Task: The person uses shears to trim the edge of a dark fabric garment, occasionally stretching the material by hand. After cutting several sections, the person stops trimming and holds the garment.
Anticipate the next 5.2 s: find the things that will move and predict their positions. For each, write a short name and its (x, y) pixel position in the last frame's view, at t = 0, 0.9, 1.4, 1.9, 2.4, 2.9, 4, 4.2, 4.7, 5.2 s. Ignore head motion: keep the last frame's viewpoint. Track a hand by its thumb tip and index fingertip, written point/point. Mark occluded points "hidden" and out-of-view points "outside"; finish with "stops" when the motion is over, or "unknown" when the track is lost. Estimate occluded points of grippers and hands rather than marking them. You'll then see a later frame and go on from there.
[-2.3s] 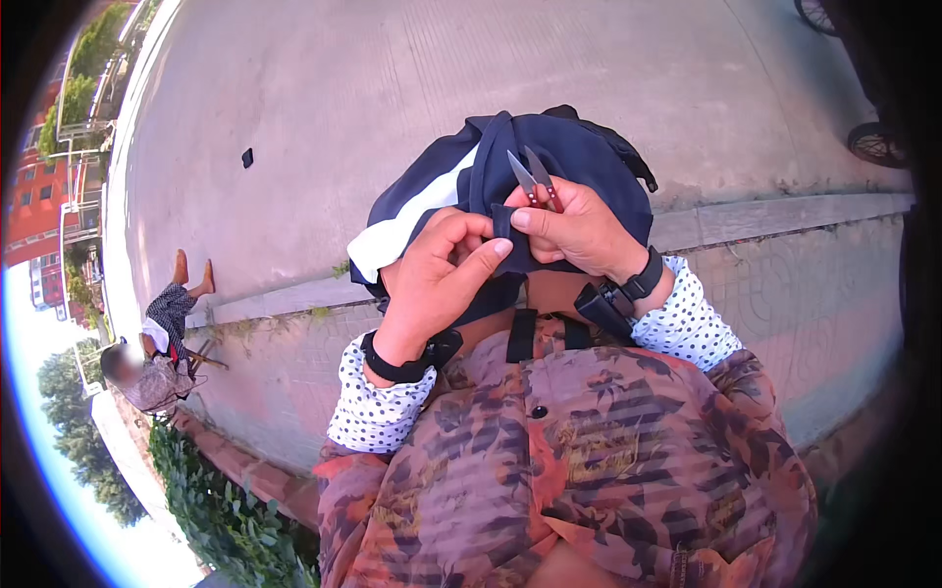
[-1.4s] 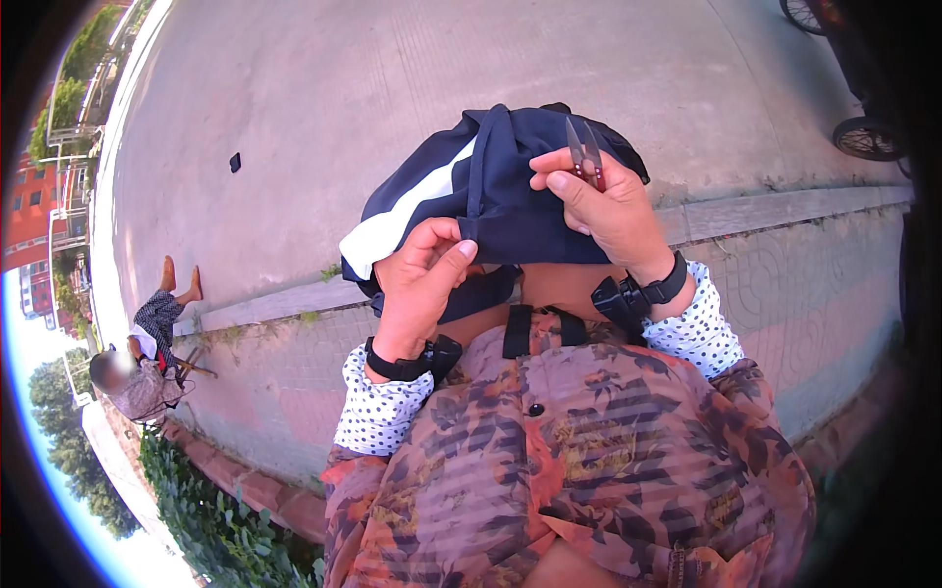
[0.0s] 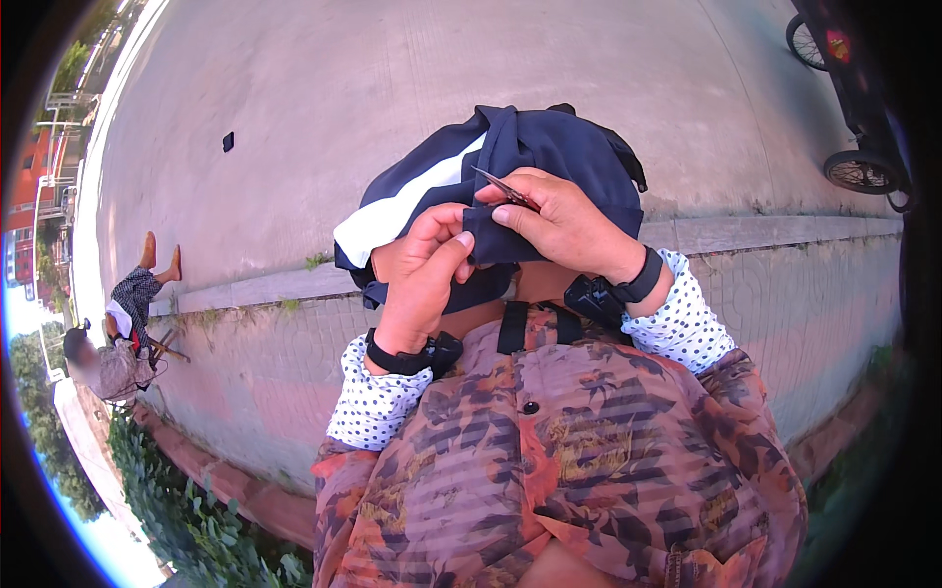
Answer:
navy and white fabric garment: (493, 165) (495, 180) (495, 181) (492, 186) (487, 185) (492, 184) (492, 189) (492, 188) (501, 187) (504, 189)
small thread shears: (509, 191) (539, 185) (517, 230) (620, 173) (632, 159) (555, 207) (550, 224) (562, 193) (589, 226) (567, 213)
left hand: (467, 235)/(468, 211) (458, 228)/(465, 216) (456, 226)/(464, 217) (450, 224)/(458, 215) (458, 228)/(466, 215) (490, 262)/(480, 234) (517, 284)/(495, 227) (504, 265)/(493, 227) (492, 247)/(495, 214) (486, 232)/(485, 227)
right hand: (502, 211)/(485, 190) (524, 204)/(522, 195) (514, 240)/(512, 230) (584, 193)/(577, 183) (608, 159)/(593, 175) (529, 235)/(536, 230) (537, 241)/(532, 227) (537, 207)/(537, 184) (581, 233)/(579, 215) (561, 226)/(557, 206)

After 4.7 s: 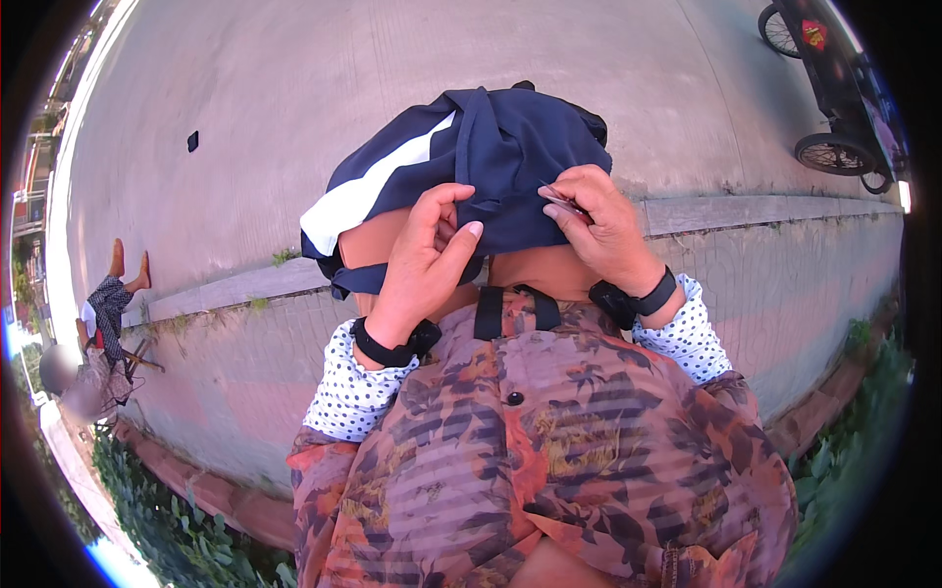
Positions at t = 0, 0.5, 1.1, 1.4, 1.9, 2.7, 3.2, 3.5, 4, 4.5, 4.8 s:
navy and white fabric garment: (474, 165) (476, 168) (487, 170) (489, 172) (552, 133) (518, 167) (417, 200) (400, 241) (409, 280) (395, 208) (433, 227)
small thread shears: (565, 203) (542, 191) (611, 235) (579, 258) (784, 158) hidden hidden (830, 148) (572, 167) (559, 118) (564, 140)
left hand: (466, 227)/(468, 193) (458, 212)/(457, 208) (459, 224)/(445, 197) (496, 244)/(491, 214) (318, 232)/(303, 202) (336, 227)/(336, 221) (182, 280)/(181, 267) (139, 362)/(155, 360) (245, 289)/(248, 284) (163, 319)/(147, 305) (190, 333)/(180, 317)
right hand: (556, 210)/(555, 192) (535, 204)/(531, 184) (598, 245)/(601, 215) (559, 267)/(561, 218) (762, 134)/(756, 125) (859, 157)/(837, 131) (852, 149)/(832, 128) (811, 134)/(789, 122) (552, 184)/(541, 155) (542, 135)/(539, 133) (551, 156)/(546, 155)

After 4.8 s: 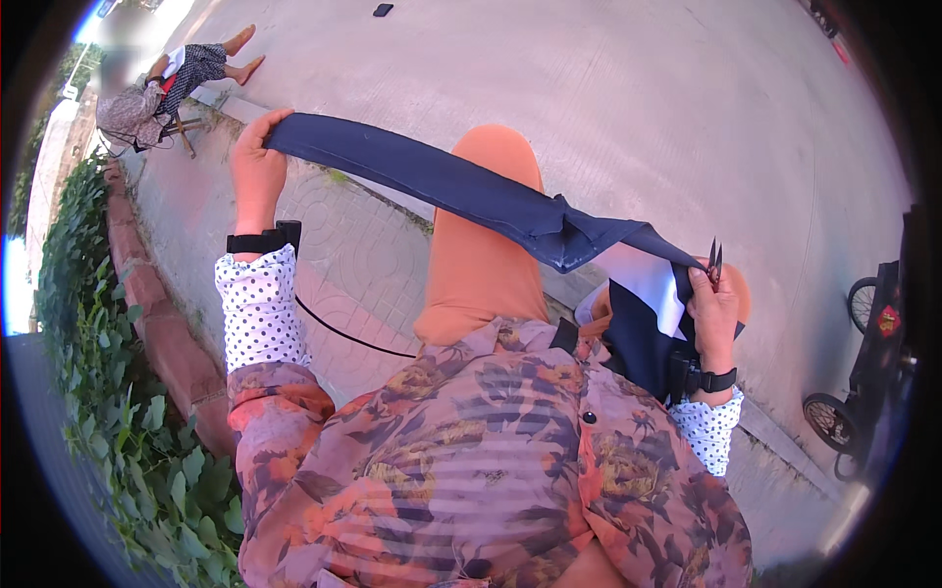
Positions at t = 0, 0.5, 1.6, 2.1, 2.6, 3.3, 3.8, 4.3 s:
navy and white fabric garment: (603, 247) (617, 260) (531, 272) (541, 260) (570, 228) (569, 245) (570, 244) (643, 262)
small thread shears: (714, 266) (678, 244) (537, 203) (549, 199) (609, 175) (586, 184) (587, 192) (617, 191)
left hand: (284, 134)/(290, 112) (445, 198)/(461, 170) (489, 242)/(480, 230) (505, 215)/(506, 213) (506, 186)/(510, 186) (522, 191)/(529, 192) (528, 209)/(529, 201) (531, 201)/(532, 194)
right hand: (697, 270)/(693, 265) (669, 248)/(663, 232) (538, 216)/(509, 202) (545, 215)/(529, 213) (602, 170)/(596, 163) (568, 197)/(562, 211) (574, 205)/(566, 214) (650, 201)/(596, 218)

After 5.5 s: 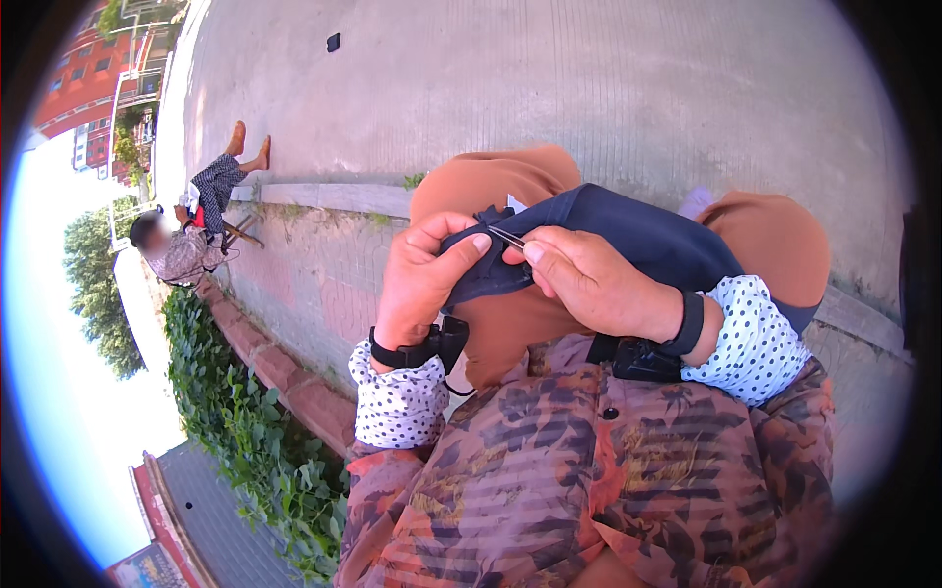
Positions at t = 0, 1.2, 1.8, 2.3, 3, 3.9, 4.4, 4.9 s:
navy and white fabric garment: (611, 228) (597, 194) (633, 208) (643, 224) (641, 226) (616, 205) (615, 198) (617, 195)
small thread shears: (515, 241) (505, 232) (529, 185) (529, 187) (519, 167) (517, 221) (512, 211) (504, 208)
left hand: (481, 237)/(481, 232) (478, 227)/(480, 223) (479, 231)/(485, 226) (484, 238)/(488, 233) (487, 230)/(491, 224) (489, 226)/(492, 224) (497, 226)/(500, 221) (505, 227)/(511, 221)
right hand: (533, 249)/(520, 264) (524, 243)/(515, 228) (509, 224)/(515, 205) (518, 221)/(515, 214) (534, 179)/(515, 197) (532, 223)/(530, 243) (528, 215)/(525, 242) (521, 219)/(542, 236)

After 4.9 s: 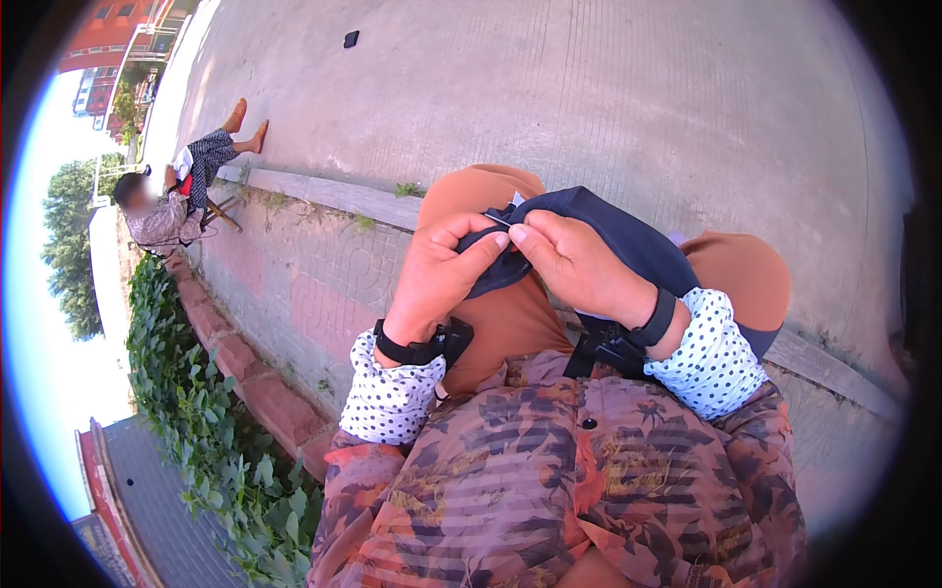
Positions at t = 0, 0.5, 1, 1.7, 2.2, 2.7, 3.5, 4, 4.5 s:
navy and white fabric garment: (606, 223) (608, 228) (618, 238) (544, 246) (517, 255) (514, 263) (524, 261) (524, 257) (613, 243)
small thread shears: (503, 222) (505, 221) (531, 210) (548, 195) (528, 211) (536, 223) (537, 218) (529, 200) (502, 218)
left hand: (502, 239)/(508, 235) (500, 239)/(505, 236) (474, 237)/(479, 231) (448, 224)/(459, 217) (405, 240)/(423, 227) (414, 250)/(423, 240) (463, 248)/(455, 241) (456, 238)/(458, 235) (459, 231)/(464, 228)
right hand: (518, 233)/(533, 252) (518, 230)/(519, 252) (522, 231)/(519, 212) (533, 211)/(532, 207) (518, 232)/(510, 207) (514, 246)/(514, 221) (515, 232)/(522, 225) (513, 222)/(521, 223) (526, 213)/(505, 235)

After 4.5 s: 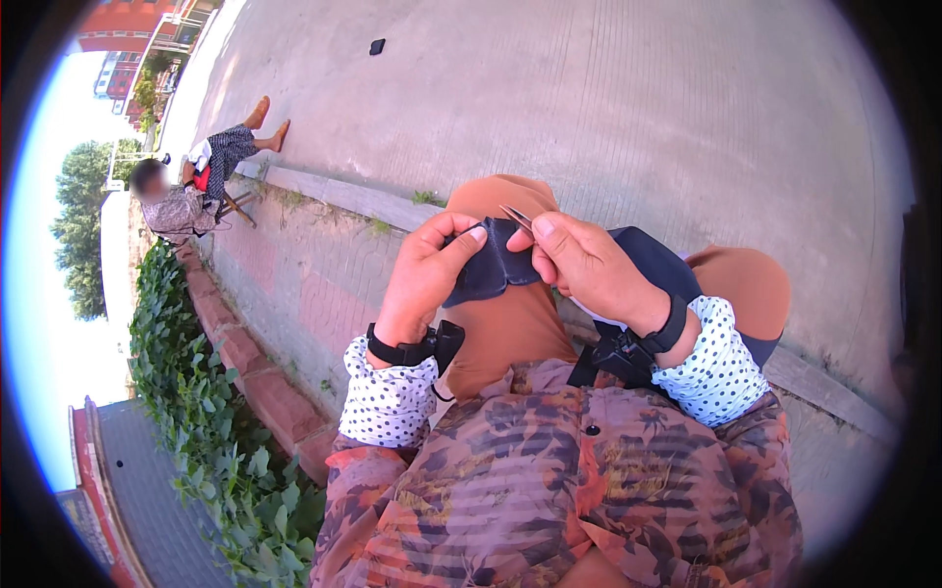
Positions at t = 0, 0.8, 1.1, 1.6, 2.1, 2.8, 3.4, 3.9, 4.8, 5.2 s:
small thread shears: (523, 222) (516, 237) (516, 239) (548, 192) (517, 242) (518, 244) (516, 236) (517, 242) (517, 236) (522, 231)
right hand: (546, 217)/(523, 239) (531, 234)/(514, 267) (532, 235)/(513, 268) (565, 178)/(532, 211) (536, 236)/(518, 273) (534, 237)/(515, 271) (534, 230)/(513, 260) (533, 238)/(515, 274) (534, 232)/(516, 266) (538, 225)/(516, 260)

